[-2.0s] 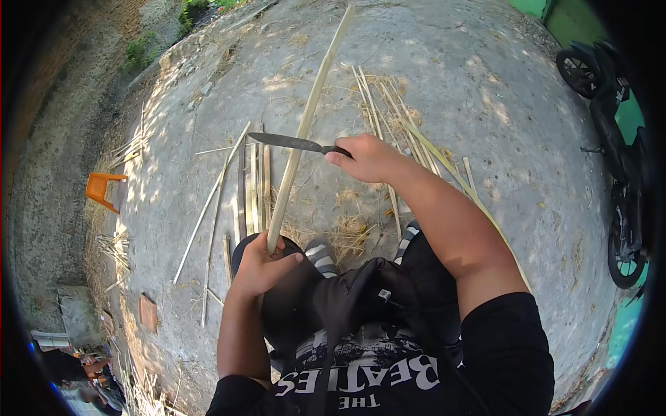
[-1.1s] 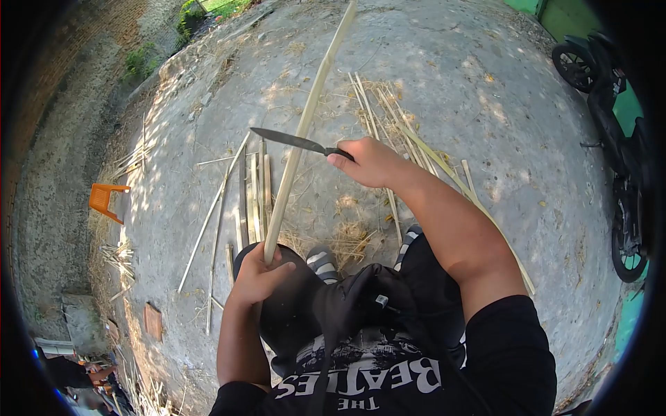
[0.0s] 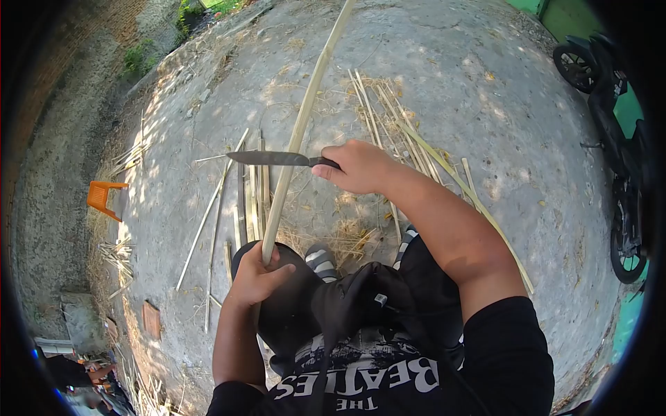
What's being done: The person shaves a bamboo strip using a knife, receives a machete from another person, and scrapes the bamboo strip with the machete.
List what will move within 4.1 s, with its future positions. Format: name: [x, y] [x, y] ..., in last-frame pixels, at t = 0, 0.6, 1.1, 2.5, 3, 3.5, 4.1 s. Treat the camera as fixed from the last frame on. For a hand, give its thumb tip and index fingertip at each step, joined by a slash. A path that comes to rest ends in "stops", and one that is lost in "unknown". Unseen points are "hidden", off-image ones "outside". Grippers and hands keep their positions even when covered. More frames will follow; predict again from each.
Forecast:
long pale bamboo strip: [293, 149] [295, 162] [291, 154] [285, 159] [283, 175] [276, 167] [284, 174]
dark-bladed knife with black handle: [284, 159] [300, 145] [276, 187] [265, 219] [292, 160] [266, 213] [291, 163]
left hand: [294, 270]/[276, 259] [292, 274]/[276, 261] [290, 273]/[274, 260] [262, 271]/[270, 287] [262, 271]/[269, 284] [265, 274]/[270, 288] [269, 283]/[275, 295]
right hand: [316, 178]/[332, 174] [326, 162]/[344, 163] [311, 195]/[330, 186] [303, 205]/[324, 193] [321, 168]/[343, 161] [302, 215]/[322, 200] [316, 178]/[336, 198]

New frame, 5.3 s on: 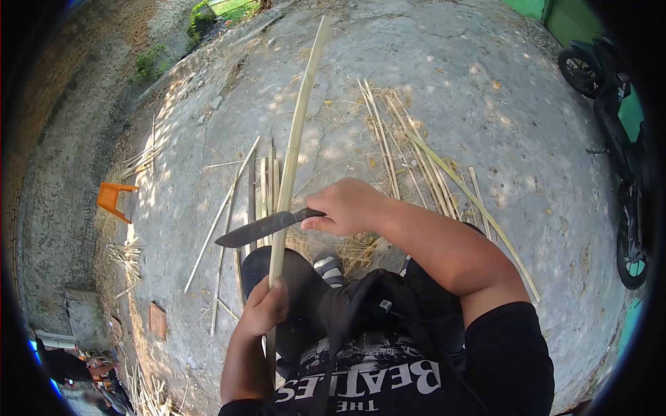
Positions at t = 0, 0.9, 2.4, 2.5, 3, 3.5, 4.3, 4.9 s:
long pale bamboo strip: [289, 175] [293, 175] [291, 169] [291, 170] [293, 155] [293, 173] [293, 171] [314, 182]
dark-bladed knife with black handle: [271, 224] [279, 195] [310, 133] [313, 137] [283, 185] [295, 160] [279, 202] [303, 165]
left hand: [278, 279]/[282, 293] [281, 285]/[283, 296] [280, 289]/[284, 301] [279, 289]/[284, 302] [278, 280]/[282, 292] [284, 281]/[286, 294] [283, 282]/[287, 296] [294, 288]/[301, 300]
right hand: [309, 222]/[329, 207] [318, 187]/[339, 183] [335, 153]/[355, 159] [335, 162]/[355, 164] [317, 197]/[337, 187] [323, 180]/[344, 176] [314, 208]/[334, 196] [333, 178]/[355, 168]

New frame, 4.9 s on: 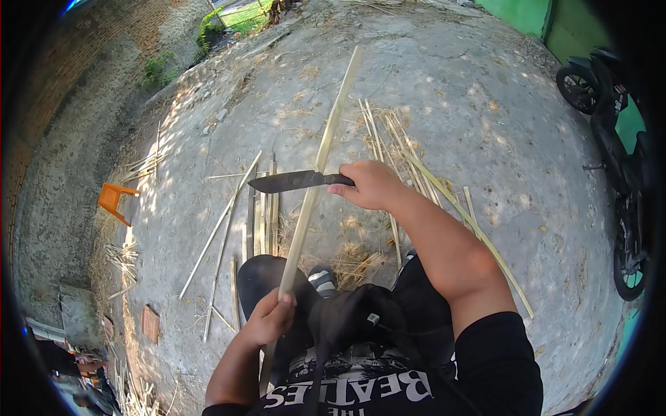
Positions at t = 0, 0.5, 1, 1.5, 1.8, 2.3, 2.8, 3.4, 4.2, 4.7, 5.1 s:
long pale bamboo strip: [310, 196] [294, 186] [303, 196] [299, 185] [303, 184] [302, 193] [299, 192] [301, 197] [298, 188] stops
dark-bladed knife with black handle: [301, 180] [279, 226] [301, 181] [279, 216] [286, 194] [300, 164] [297, 171] [298, 175] [314, 147] [338, 130] [335, 127]
left hand: [286, 294]/[292, 306] [279, 292]/[283, 306] [279, 294]/[285, 307] [279, 293]/[284, 305] [282, 295]/[285, 306] [279, 299]/[282, 308] [277, 299]/[280, 309] [272, 306]/[277, 319] [269, 306]/[275, 318] stops
right hand: [327, 193]/[349, 184] [310, 218]/[334, 209] [328, 191]/[349, 187] [312, 218]/[335, 207] [316, 205]/[339, 196] [326, 179]/[349, 180] [324, 189]/[347, 188] [330, 188]/[350, 186] [339, 167]/[358, 171] [353, 155]/[370, 166] [353, 149]/[372, 160]

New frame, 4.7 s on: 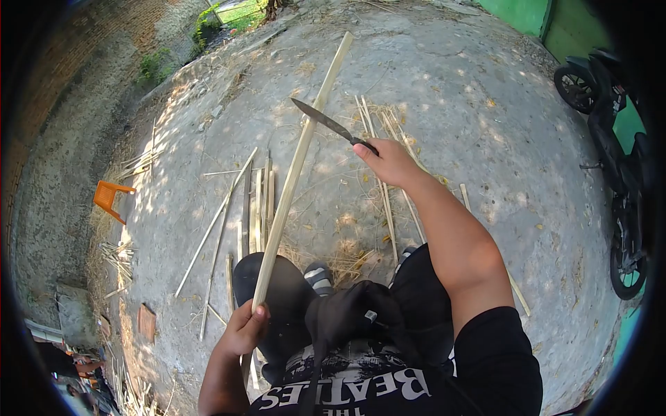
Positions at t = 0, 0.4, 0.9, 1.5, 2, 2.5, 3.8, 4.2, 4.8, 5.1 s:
long pale bamboo strip: [289, 185] [292, 187] [294, 189] [291, 190] [290, 186] [300, 175] [285, 162] [292, 166] [287, 174] [284, 173]
dark-bladed knife with black handle: [334, 126] [331, 123] [296, 161] [288, 181] [298, 166] [301, 158] [299, 149] [294, 163] [306, 158] [303, 156]
left hand: [260, 306]/[267, 317] [262, 305]/[268, 315] [268, 292]/[269, 303] [283, 281]/[274, 283] [279, 280]/[275, 281] [282, 274]/[278, 277] [286, 259]/[280, 266] [295, 263]/[275, 263] [292, 277]/[273, 274] [289, 277]/[273, 276]
right hand: [349, 151]/[366, 162] [350, 145]/[369, 157] [320, 184]/[344, 188] [324, 182]/[348, 184] [327, 180]/[354, 182] [328, 173]/[352, 177] [323, 167]/[341, 177] [315, 190]/[337, 193] [329, 174]/[350, 180] [323, 179]/[346, 184]

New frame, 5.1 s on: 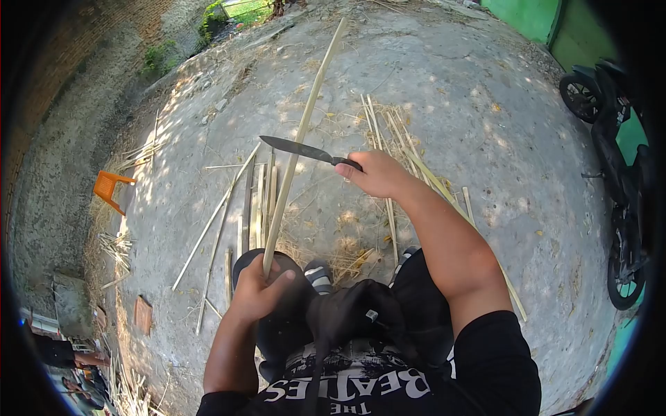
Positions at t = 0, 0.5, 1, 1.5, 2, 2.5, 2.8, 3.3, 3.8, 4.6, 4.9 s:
long pale bamboo strip: [290, 168] [299, 162] [302, 152] [303, 153] [301, 145] [310, 161] [311, 169] [299, 168] [291, 176] [291, 179] [301, 180]
dark-bladed knife with black handle: [310, 152] [289, 192] [296, 173] [284, 210] [307, 157] [281, 219] [286, 208] [298, 174] [321, 152] [320, 151] [314, 151]
left hand: [291, 274]/[276, 273] [295, 268]/[284, 267] [296, 264]/[287, 265] [294, 262]/[285, 265] [297, 261]/[280, 264] [297, 270]/[279, 269] [295, 280]/[280, 277] [285, 284]/[270, 281] [280, 288]/[268, 286] [281, 294]/[268, 291] [283, 297]/[270, 294]
right hand: [330, 176]/[352, 182] [321, 202]/[345, 197] [325, 190]/[346, 189] [318, 218]/[340, 209] [334, 173]/[355, 181] [317, 218]/[340, 209] [319, 213]/[342, 206] [326, 188]/[347, 193] [342, 171]/[365, 177] [343, 174]/[365, 179] [339, 173]/[359, 178]

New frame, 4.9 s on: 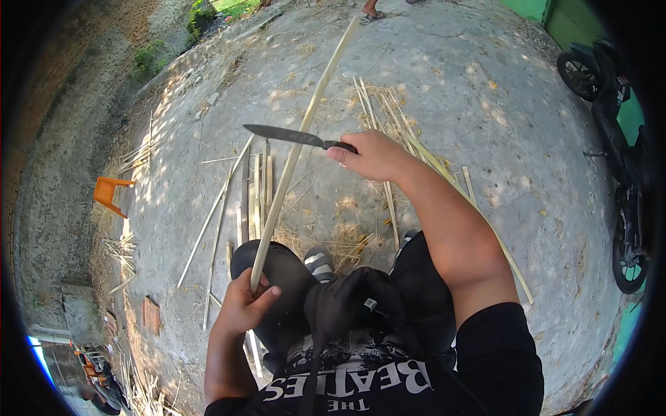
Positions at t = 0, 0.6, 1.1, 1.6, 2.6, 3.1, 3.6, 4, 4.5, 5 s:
long pale bamboo strip: [289, 168] [286, 165] [284, 161] [287, 166] [273, 165] [256, 158] [270, 163] [269, 170] [281, 178] [279, 181]
dark-bladed knife with black handle: [300, 137] [297, 143] [272, 176] [303, 133] [285, 152] [279, 179] [284, 175] [310, 137] [276, 202] [311, 130]
left hand: [278, 289]/[264, 287] [279, 279]/[266, 279] [279, 277]/[265, 277] [278, 305]/[260, 290] [263, 297]/[241, 293] [261, 288]/[239, 286] [266, 290]/[246, 287] [267, 292]/[248, 290] [261, 301]/[242, 297] [254, 310]/[236, 306]
right hand: [327, 158]/[349, 162] [325, 160]/[350, 162] [305, 186]/[332, 182] [327, 150]/[350, 160] [316, 166]/[341, 170] [309, 189]/[335, 190] [312, 187]/[339, 187] [332, 153]/[354, 165] [313, 191]/[337, 186] [332, 146]/[354, 159]

